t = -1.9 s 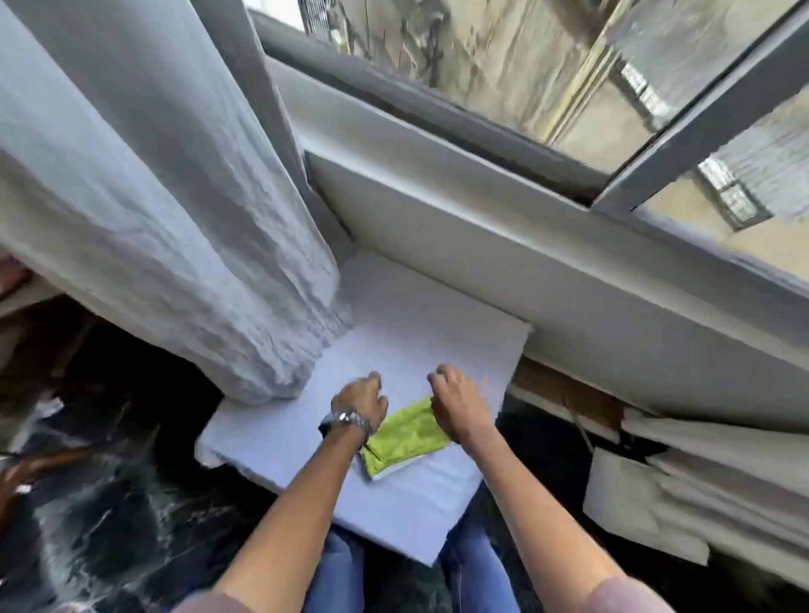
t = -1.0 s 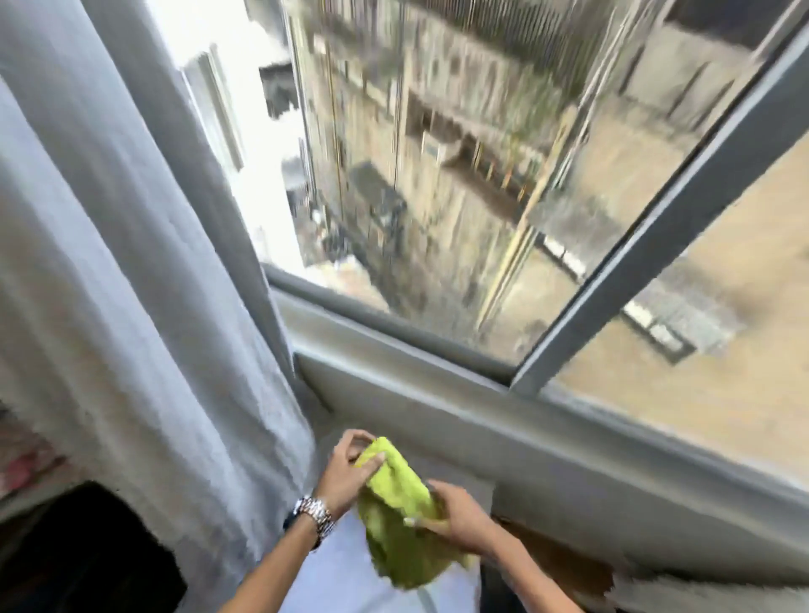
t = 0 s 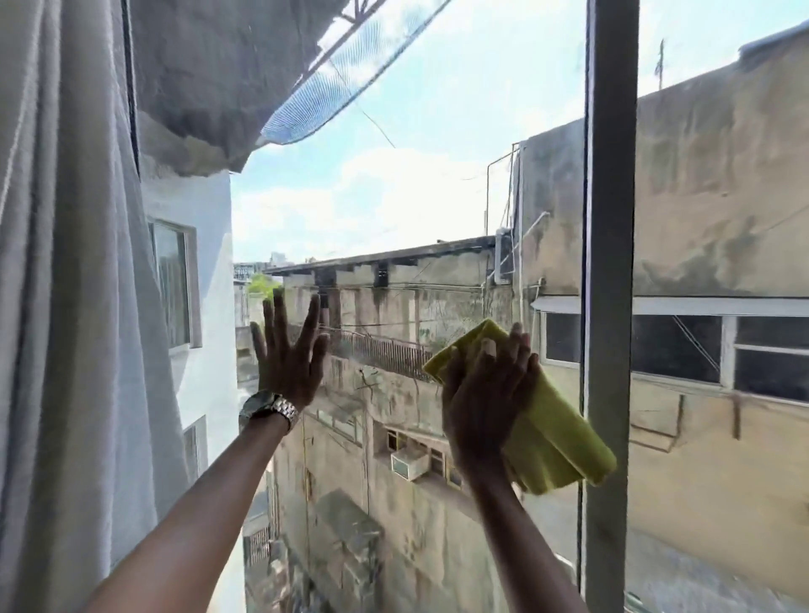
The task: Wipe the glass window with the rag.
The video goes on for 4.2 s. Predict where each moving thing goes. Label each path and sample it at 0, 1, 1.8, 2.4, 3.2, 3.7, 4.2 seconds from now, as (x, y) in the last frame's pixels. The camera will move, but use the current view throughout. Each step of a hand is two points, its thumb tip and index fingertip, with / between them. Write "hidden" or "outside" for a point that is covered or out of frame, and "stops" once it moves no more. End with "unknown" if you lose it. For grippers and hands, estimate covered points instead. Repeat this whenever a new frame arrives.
lime green rag: (525, 407) (447, 386) (384, 425) (436, 448) (533, 437) (492, 436) (464, 445)
left hand: (324, 329)/(311, 294) (297, 340)/(291, 303) (293, 336)/(289, 302) (278, 345)/(273, 310) (316, 359)/(301, 322) (320, 362)/(303, 325) (311, 371)/(302, 336)
right hand: (462, 352)/(492, 338) (371, 362)/(385, 322) (324, 412)/(325, 374) (381, 435)/(368, 411) (467, 410)/(469, 378) (418, 415)/(427, 381) (389, 432)/(394, 396)

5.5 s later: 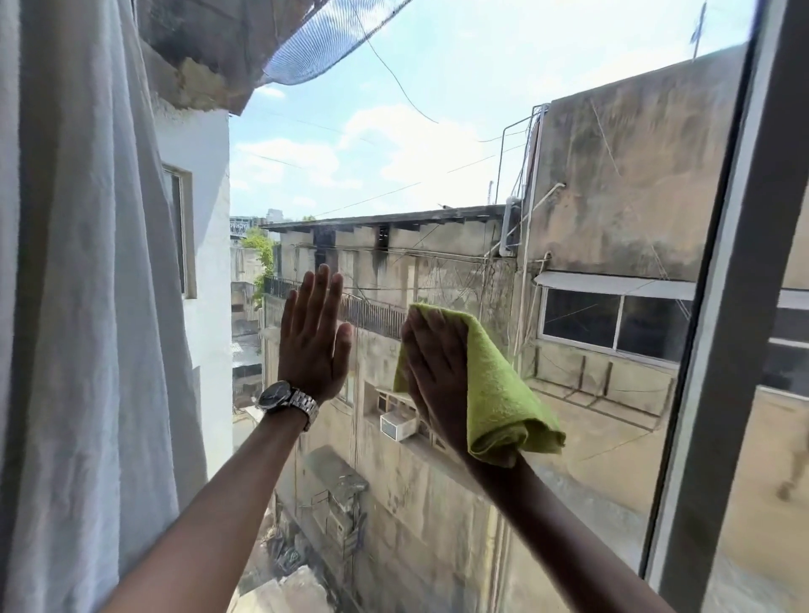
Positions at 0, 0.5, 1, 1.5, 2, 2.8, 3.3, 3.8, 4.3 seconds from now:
lime green rag: (480, 383) (500, 353) (471, 339) (615, 370) (452, 302) (637, 349) (456, 294) (472, 320) (486, 415)
left hand: (339, 323)/(329, 279) (339, 314)/(327, 269) (336, 330)/(327, 284) (348, 336)/(332, 290) (335, 324)/(320, 280) (339, 330)/(324, 287) (323, 329)/(309, 285) (376, 315)/(367, 308) (439, 359)/(416, 354)
right hand: (417, 361)/(421, 324) (417, 342)/(422, 294) (390, 331)/(398, 283) (495, 356)/(509, 299) (376, 297)/(378, 247) (512, 337)/(520, 280) (372, 278)/(380, 227) (454, 328)/(415, 279) (492, 410)/(508, 387)

